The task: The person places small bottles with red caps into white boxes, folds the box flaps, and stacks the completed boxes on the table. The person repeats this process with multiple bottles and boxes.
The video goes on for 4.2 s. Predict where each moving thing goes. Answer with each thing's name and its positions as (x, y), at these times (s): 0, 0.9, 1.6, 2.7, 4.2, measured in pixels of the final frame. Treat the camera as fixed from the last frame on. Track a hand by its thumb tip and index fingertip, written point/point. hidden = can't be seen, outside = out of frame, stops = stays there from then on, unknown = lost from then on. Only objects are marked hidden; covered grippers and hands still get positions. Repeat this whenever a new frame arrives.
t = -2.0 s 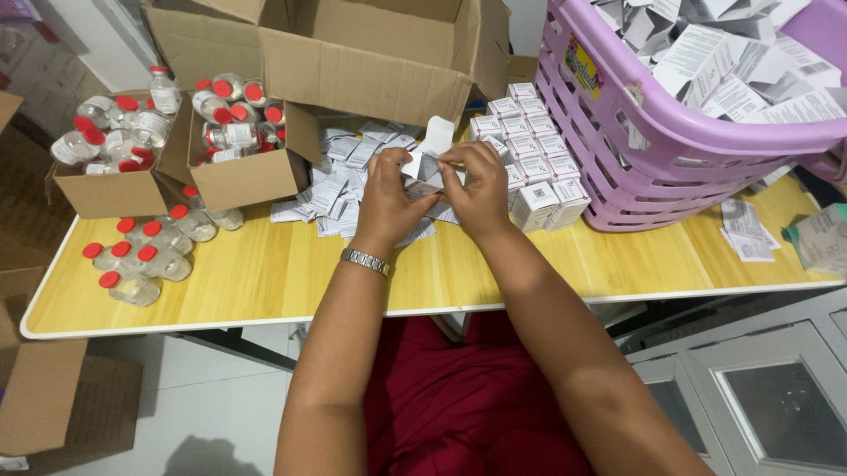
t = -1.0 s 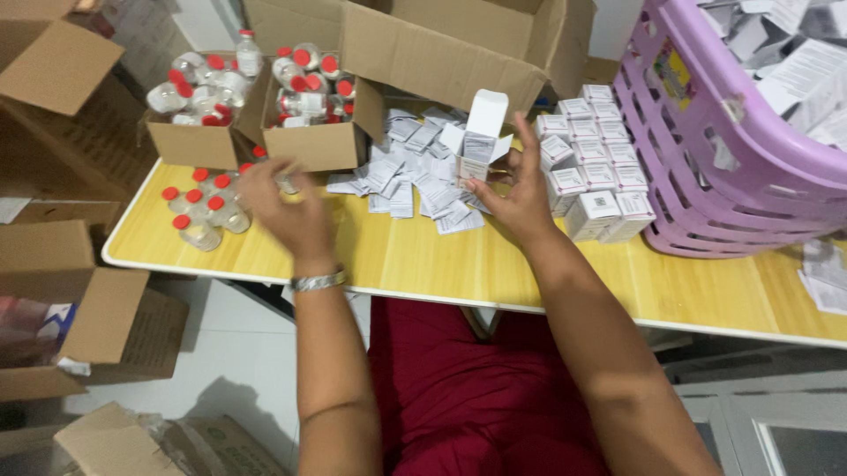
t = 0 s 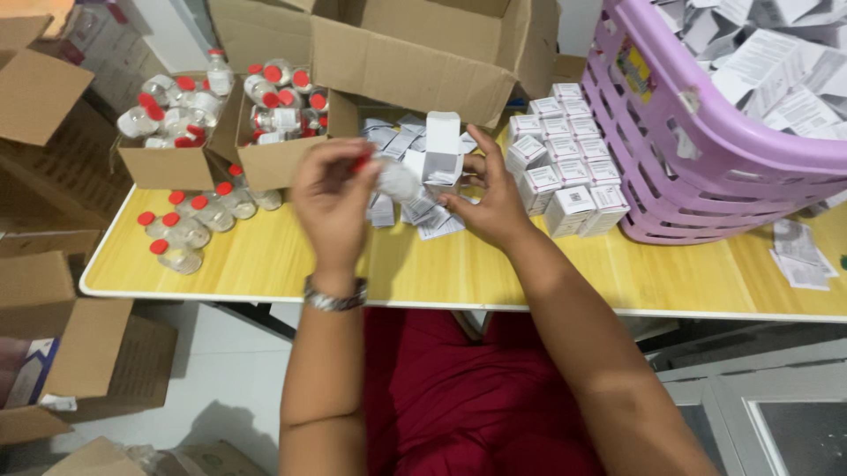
small white medicine box: (442, 164) (439, 187) (446, 181) (453, 188) (479, 211)
small glass bottle with red cap: (392, 176) (432, 148) hidden hidden hidden
left hand: (373, 169)/(354, 155) (424, 126)/(423, 98) (444, 160)/(450, 129) (445, 194)/(444, 164) (475, 214)/(479, 190)
right hand: (442, 200)/(471, 130) (441, 209)/(455, 137) (446, 201)/(468, 134) (468, 170)/(472, 145) (492, 167)/(494, 170)

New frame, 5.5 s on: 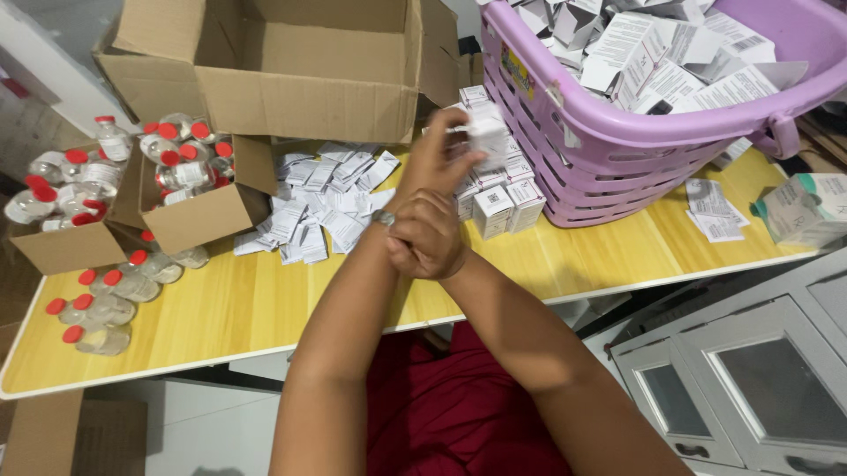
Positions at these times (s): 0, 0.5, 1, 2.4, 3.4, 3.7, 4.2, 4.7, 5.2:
small white medicine box: (486, 138) (514, 150) stops
small white medicine box: hidden hidden hidden hidden (354, 179) (355, 182) (371, 160) (392, 180) (385, 182)
left hand: (480, 156)/(465, 120) (448, 180)/(448, 141) (432, 206)/(427, 204) (428, 206)/(405, 175) (365, 181)/(335, 154) (374, 184)/(337, 156) (373, 176)/(353, 152) (380, 198)/(383, 165) (381, 193)/(380, 167)
right hand: (389, 233)/(397, 229) (394, 220)/(399, 217) (594, 18)/outside outside (378, 192)/(390, 161) (376, 206)/(374, 165) (376, 194)/(381, 169) (382, 192)/(394, 146) (382, 198)/(386, 151)

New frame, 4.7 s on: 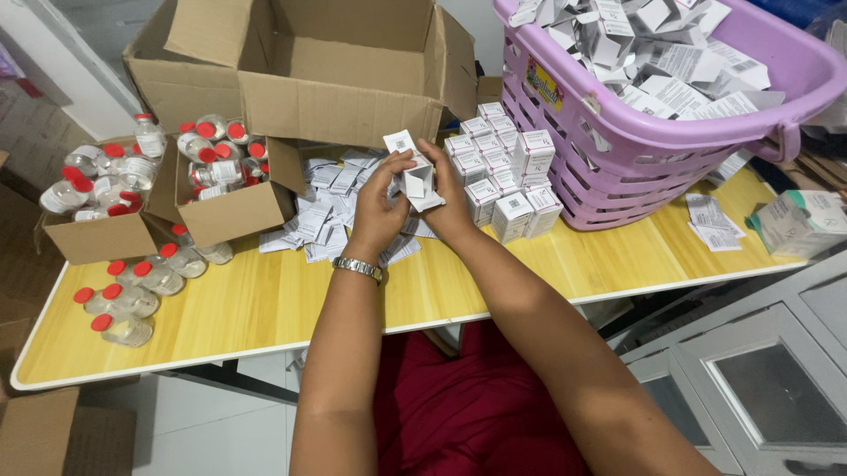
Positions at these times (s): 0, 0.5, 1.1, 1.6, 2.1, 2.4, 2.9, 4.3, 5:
small white medicine box: (417, 178) (410, 181) (379, 156) (382, 153) (387, 153) (368, 151) (380, 159) (402, 169) (362, 169)
left hand: (405, 196)/(411, 164) (406, 191)/(408, 166) (387, 174)/(363, 141) (379, 168)/(365, 147) (396, 186)/(367, 149) (387, 175)/(352, 150) (384, 179)/(363, 153) (408, 199)/(385, 150) (389, 192)/(334, 152)
right hand: (405, 191)/(422, 147) (405, 197)/(413, 151) (412, 183)/(418, 148) (399, 194)/(401, 171) (410, 182)/(411, 168) (413, 192)/(402, 165) (404, 198)/(399, 183) (410, 191)/(428, 145) (394, 229)/(395, 220)

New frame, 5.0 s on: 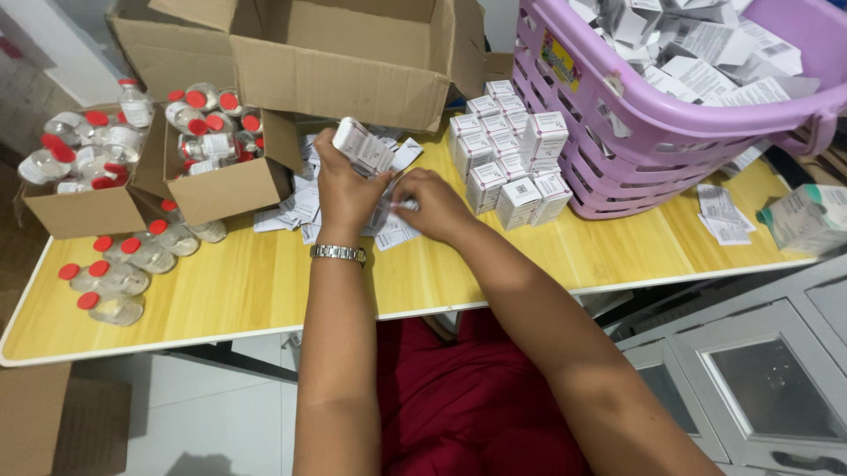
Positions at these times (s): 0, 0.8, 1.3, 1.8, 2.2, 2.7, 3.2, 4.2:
small white medicine box: (364, 148) (355, 237) (348, 240) (356, 247) (361, 253) (366, 254) (372, 257) (356, 243)
small glass bottle with red cap: (112, 308) (112, 308) (94, 296) (283, 244) (327, 235) (342, 234) (360, 231) (356, 239)
left hand: (392, 173)/(335, 130) (365, 266)/(337, 248) (136, 290)/(30, 301) (277, 260)/(240, 231) (331, 241)/(310, 213) (349, 247)/(333, 215) (367, 250)/(358, 218) (377, 253)/(340, 239)
right hand: (396, 212)/(398, 204) (347, 254)/(345, 203) (352, 241)/(347, 193) (349, 243)/(341, 197) (375, 237)/(343, 200) (374, 241)/(346, 196) (372, 238)/(350, 190) (380, 214)/(383, 202)

